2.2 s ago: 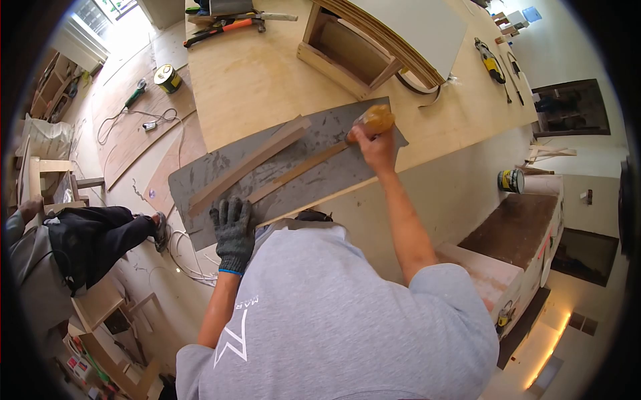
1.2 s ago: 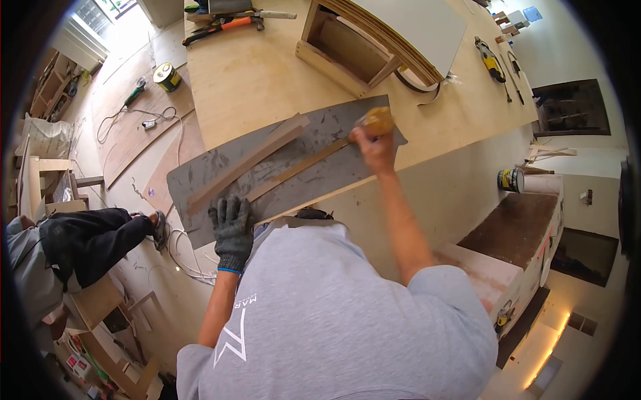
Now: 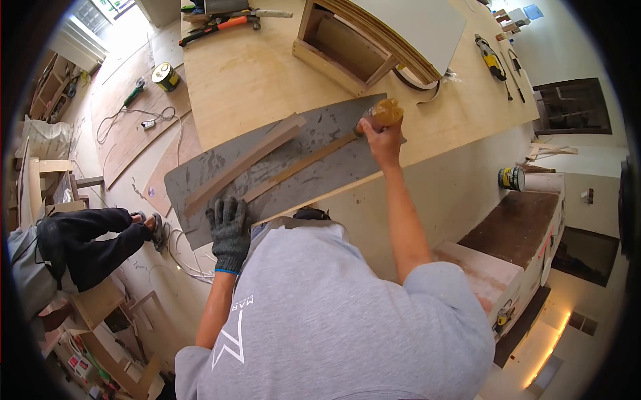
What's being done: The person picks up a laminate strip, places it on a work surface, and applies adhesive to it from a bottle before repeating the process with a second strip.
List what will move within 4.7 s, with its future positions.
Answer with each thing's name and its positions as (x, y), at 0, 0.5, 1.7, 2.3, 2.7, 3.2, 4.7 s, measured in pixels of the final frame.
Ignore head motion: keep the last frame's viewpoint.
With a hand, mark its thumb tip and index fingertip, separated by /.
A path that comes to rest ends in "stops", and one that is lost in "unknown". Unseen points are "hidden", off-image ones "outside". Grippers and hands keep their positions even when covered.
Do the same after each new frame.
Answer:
plastic bottle of amber glue: (381, 117) (376, 117) (385, 128) (319, 148) (346, 139) (306, 160) (287, 179)
left hand: (245, 223)/(242, 202) (246, 221)/(242, 202) (245, 221)/(241, 201) (245, 223)/(241, 201) (246, 220)/(238, 202) (244, 223)/(237, 205) (183, 236)/(171, 224)
right hand: (363, 121)/(383, 109) (356, 123)/(373, 112) (361, 134)/(378, 123) (298, 162)/(307, 150) (321, 147)/(326, 149) (279, 169)/(284, 167) (272, 181)/(284, 171)

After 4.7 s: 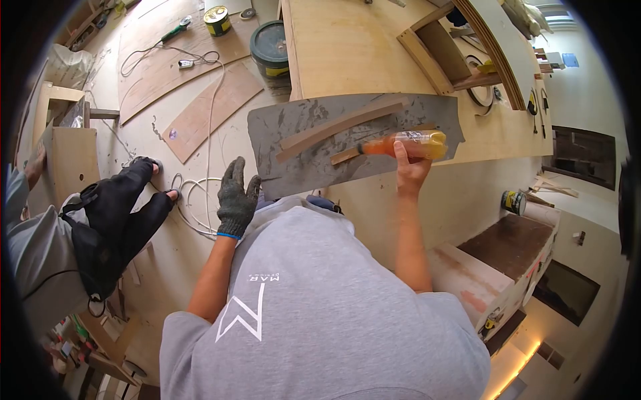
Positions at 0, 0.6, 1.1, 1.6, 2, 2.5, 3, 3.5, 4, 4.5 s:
plastic bottle of amber glue: (408, 145) (381, 154) (372, 160) (368, 163) (446, 147) (439, 146) (455, 147) (385, 153) (403, 149) (436, 147)
left hand: (256, 177)/(243, 161) (272, 182)/(267, 170) (266, 182)/(259, 169) (255, 182)/(244, 171) (244, 185)/(235, 175) (243, 188)/(233, 177) (247, 184)/(236, 175) (246, 186)/(235, 177) (235, 184)/(225, 176) (238, 174)/(227, 161)
right hand: (394, 143)/(405, 137) (358, 160)/(362, 155) (358, 165)/(360, 161) (357, 166)/(360, 162) (434, 142)/(449, 141) (428, 141)/(441, 140) (450, 138)/(460, 138) (371, 155)/(378, 150) (388, 148)/(390, 146) (427, 141)/(436, 141)

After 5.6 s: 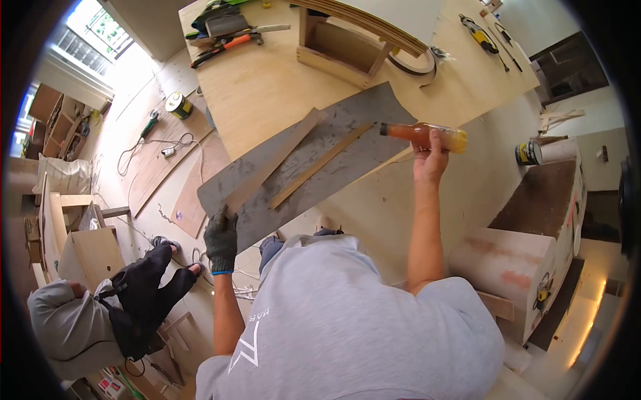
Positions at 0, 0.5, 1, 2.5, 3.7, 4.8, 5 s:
plastic bottle of amber glue: (426, 136) (431, 140) (370, 124) (395, 103) (457, 111) (385, 136) (413, 115)
long brown laminate strip: (271, 162) (268, 157) (259, 159) (245, 139) (337, 156) (356, 161) (356, 159)
left hand: (235, 217)/(225, 204) (237, 213)/(226, 203) (223, 219)/(212, 205) (221, 226)/(203, 215) (296, 218)/(284, 203) (332, 196)/(321, 186) (331, 198)/(320, 188)
right hand: (433, 132)/(438, 128) (429, 135)/(437, 131) (362, 125)/(373, 116) (380, 108)/(395, 99) (452, 107)/(461, 102) (373, 146)/(380, 131) (394, 125)/(404, 113)

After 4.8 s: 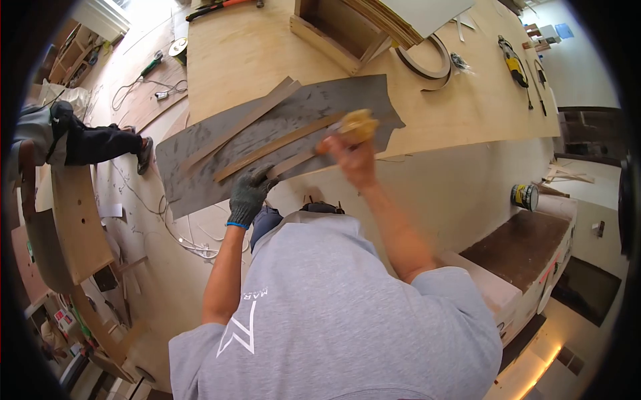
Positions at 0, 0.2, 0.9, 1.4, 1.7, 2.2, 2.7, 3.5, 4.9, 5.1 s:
plastic bottle of amber glue: (350, 131) (394, 117) (361, 123) (353, 134) (387, 124) (436, 112) (423, 108) (390, 108) (394, 103) (370, 111)
long brown laminate strip: (319, 150) (320, 148) (319, 149) (318, 149) (322, 146) stops
left hand: (277, 182)/(270, 168) (276, 183)/(269, 169) (276, 182)/(269, 167) (277, 181)/(271, 167) (276, 181)/(270, 167) (275, 183)/(270, 167) (273, 185)/(269, 171) (275, 189)/(270, 172) (271, 193)/(266, 177) (272, 194)/(266, 177)
right hand: (332, 139)/(347, 124) (368, 122)/(385, 111) (340, 129)/(349, 122) (344, 136)/(355, 129) (365, 127)/(370, 125) (418, 108)/(436, 103) (404, 110)/(416, 102) (371, 114)/(391, 102) (373, 109)/(392, 97) (352, 121)/(372, 105)

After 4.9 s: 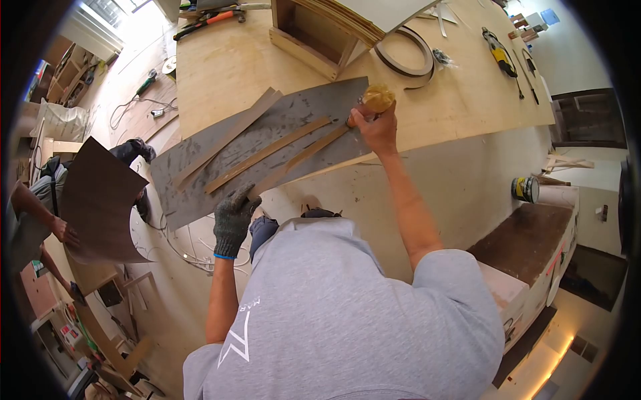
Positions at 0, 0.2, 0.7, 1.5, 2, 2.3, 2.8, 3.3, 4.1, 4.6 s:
plastic bottle of amber glue: (373, 104) (347, 115) (375, 105) (385, 104) (389, 98) (383, 96) (371, 101) (381, 97) (384, 101) (372, 111)
right hand: (351, 112)/(370, 98) (331, 126)/(349, 108) (356, 113)/(373, 101) (366, 114)/(385, 101) (371, 102)/(392, 91) (365, 102)/(386, 90) (353, 108)/(371, 93) (362, 103)/(382, 90) (362, 108)/(378, 95) (351, 119)/(365, 107)

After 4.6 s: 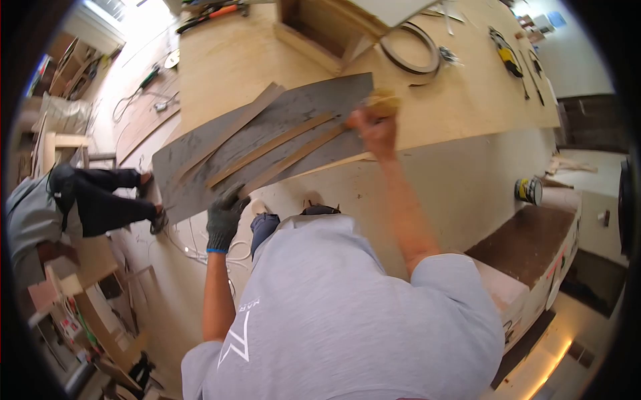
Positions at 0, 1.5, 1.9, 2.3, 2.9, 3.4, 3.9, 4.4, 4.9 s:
plastic bottle of amber glue: (375, 107) (332, 142) (339, 144) (333, 139) (300, 152) (306, 149) (283, 155) (294, 147) (310, 139)
left hand: (249, 201)/(242, 185) (255, 192)/(251, 178) stops
right hand: (354, 114)/(368, 102) (307, 150)/(311, 146) (311, 150)/(317, 147) (307, 147)/(325, 134) (282, 163)/(297, 148) (287, 163)/(301, 148) (270, 163)/(285, 147) (274, 160)/(287, 147) (284, 151)/(298, 142)

